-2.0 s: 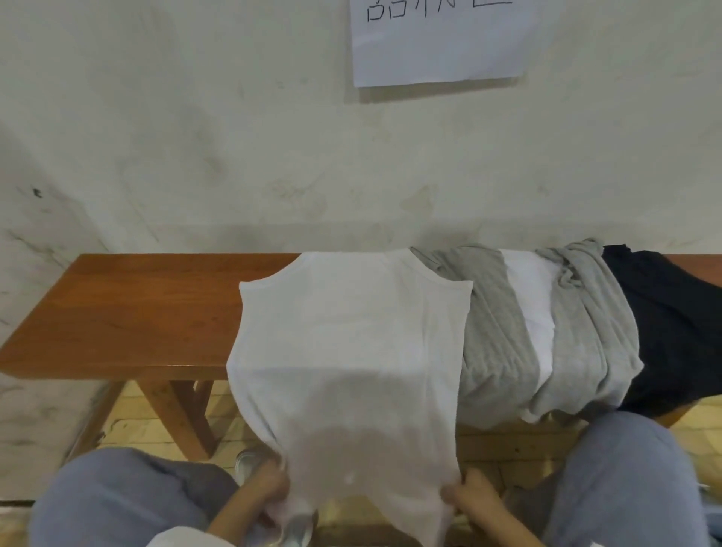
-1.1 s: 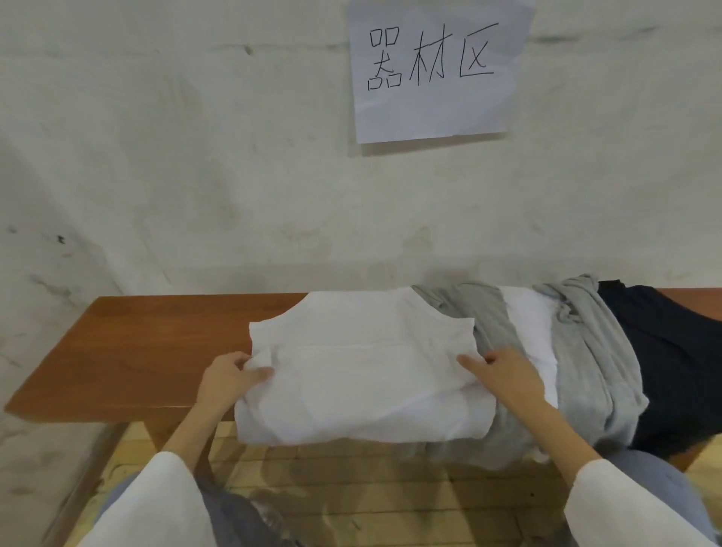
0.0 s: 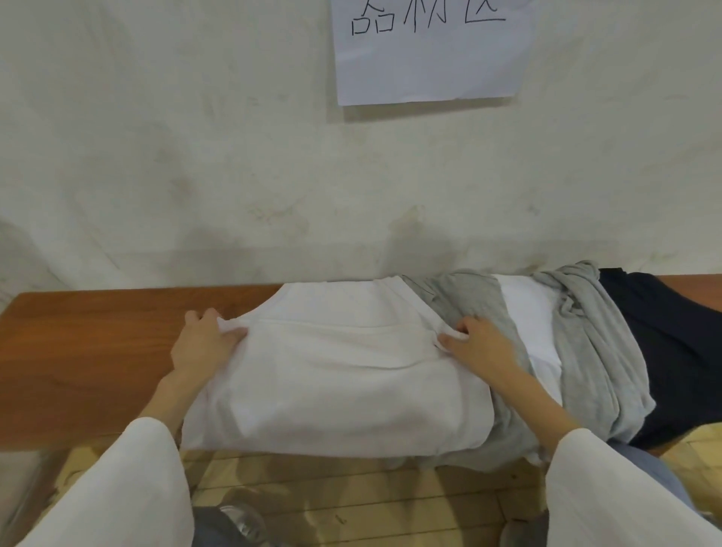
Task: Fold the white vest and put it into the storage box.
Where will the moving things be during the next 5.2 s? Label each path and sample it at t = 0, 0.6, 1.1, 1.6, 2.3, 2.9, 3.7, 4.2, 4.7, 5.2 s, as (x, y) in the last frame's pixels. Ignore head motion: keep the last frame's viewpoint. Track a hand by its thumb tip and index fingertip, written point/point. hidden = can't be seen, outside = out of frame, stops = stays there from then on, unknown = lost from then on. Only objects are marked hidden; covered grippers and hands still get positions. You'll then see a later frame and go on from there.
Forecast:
white vest: (344, 370) (352, 356) (364, 347) (346, 349) (349, 352) (346, 371) (350, 379) (349, 372) (346, 351) (351, 342)
left hand: (243, 326)/(221, 323) (241, 316)/(226, 291) (293, 263)/(292, 272) (264, 355)/(262, 341) (168, 424)/(169, 421) (256, 393)/(257, 373) (310, 269)/(291, 284) (309, 264)/(310, 267) (312, 208)/(310, 209) (287, 213)/(282, 203)
right hand: (439, 332)/(454, 341) (461, 284)/(471, 285) (447, 275)/(461, 277) (449, 356)/(469, 365) (507, 360)/(511, 374) (454, 352)/(464, 332) (359, 269)/(373, 266) (360, 269)/(370, 275) (360, 238)/(359, 240) (390, 209)/(394, 199)

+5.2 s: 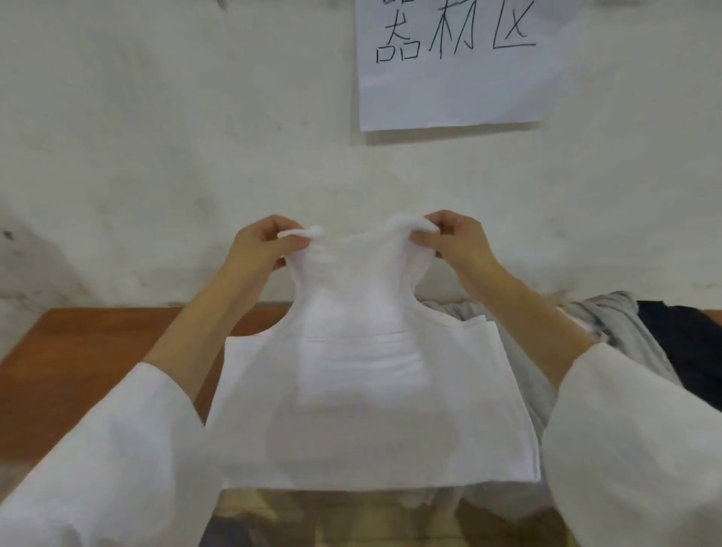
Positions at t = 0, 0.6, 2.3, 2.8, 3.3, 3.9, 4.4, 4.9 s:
white vest: (367, 378) (363, 419) hidden (279, 409) (280, 408) (301, 397) (303, 369) (299, 371)
left hand: (305, 242)/(300, 232) (257, 440)/(265, 434) unknown
right hand: (412, 238)/(416, 228) (440, 416)/(432, 412) unknown

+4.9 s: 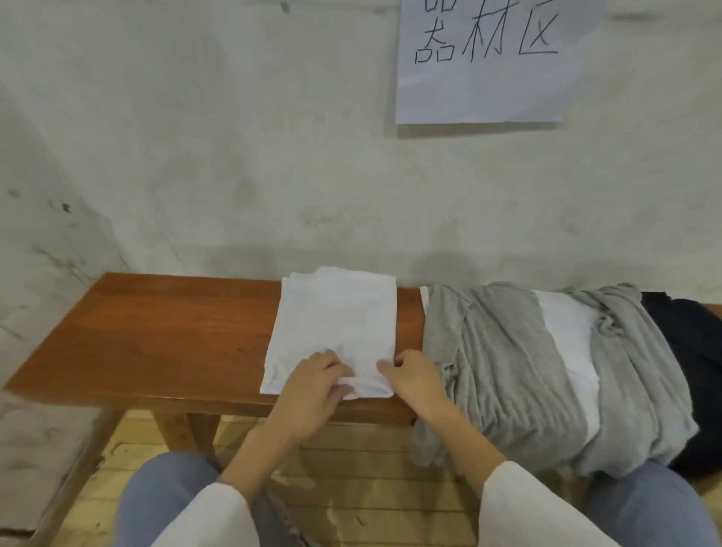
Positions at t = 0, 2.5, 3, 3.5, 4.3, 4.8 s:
white vest: (334, 332) outside outside outside outside outside
left hand: (355, 382)/(359, 370) outside outside outside outside outside
right hand: (382, 359)/(394, 369) outside outside outside outside outside

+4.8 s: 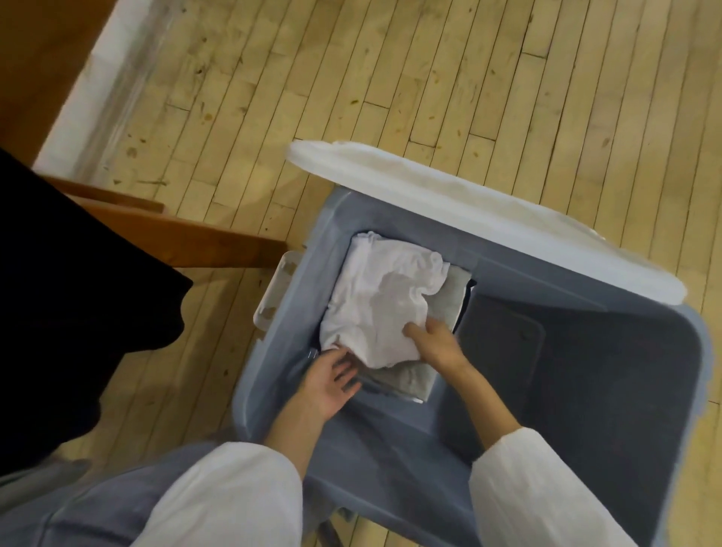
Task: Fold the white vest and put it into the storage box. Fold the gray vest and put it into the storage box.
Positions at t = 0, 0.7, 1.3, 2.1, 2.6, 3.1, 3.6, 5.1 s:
white vest: (381, 299) (387, 320) (400, 319) (394, 331) hidden hidden hidden hidden
left hand: (351, 351)/(353, 351) (344, 359)/(345, 344) (381, 400)/(397, 365) (353, 382)/(360, 345) unknown
right hand: (405, 328)/(403, 325) (428, 269)/(447, 276) (352, 291)/(352, 259) (359, 312)/(361, 311) unknown

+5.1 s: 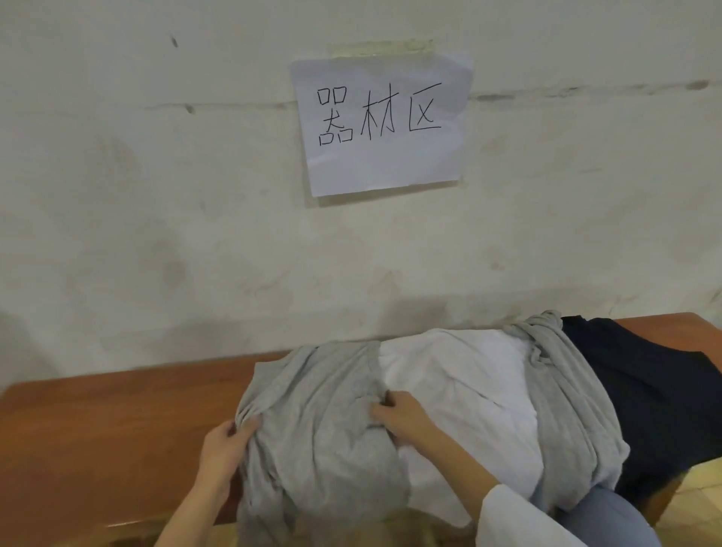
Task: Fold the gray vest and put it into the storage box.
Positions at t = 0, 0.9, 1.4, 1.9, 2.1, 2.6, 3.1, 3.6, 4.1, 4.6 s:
gray vest: (322, 434) (346, 434) (348, 454) (362, 427) (355, 420) (341, 391) (349, 337) (369, 260) (388, 436) (388, 430)
left hand: (259, 415)/(258, 427) outside outside (248, 427)/(240, 391) (258, 440)/(261, 447) (224, 365)/(247, 365) (262, 331)/(257, 343) (248, 202)/(249, 218) (255, 504)/(245, 486) (268, 398)/(252, 386)
right hand: (370, 406)/(372, 415) (419, 544)/(434, 541) (442, 546)/(446, 525) (492, 418)/(478, 389) (467, 428)/(475, 432) (445, 325)/(429, 341) (446, 273)/(439, 287) (487, 200)/(482, 210) (522, 456)/(528, 466) (473, 358)/(480, 364)

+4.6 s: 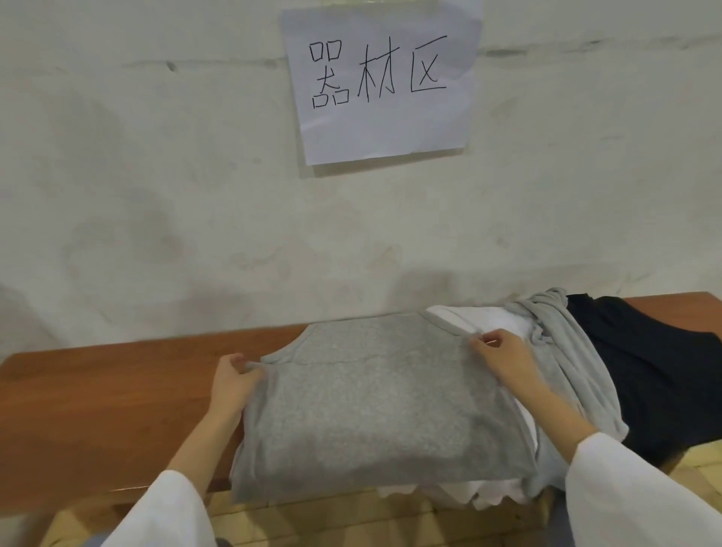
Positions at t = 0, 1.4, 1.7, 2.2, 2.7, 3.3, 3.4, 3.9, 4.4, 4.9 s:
gray vest: (381, 406) (384, 404) (387, 403) (390, 400) (384, 414) (380, 395) (382, 387) (375, 405) (378, 415) (381, 411)
left hand: (261, 372)/(246, 360) (284, 340)/(280, 327) (392, 353)/(381, 355) (392, 344)/(386, 344) (351, 317)/(339, 337) (334, 279)/(323, 269) (330, 277)/(326, 259) (323, 371)/(320, 363) (292, 419)/(303, 405) (327, 509)/(330, 483)
right hand: (472, 336)/(478, 342) (445, 313)/(442, 305) (392, 331)/(395, 324) (431, 339)/(442, 334) (382, 309)/(403, 313) (404, 299)/(403, 293) (411, 283)/(406, 267) (421, 355)/(427, 307) (454, 392)/(449, 392) (470, 464)/(438, 458)

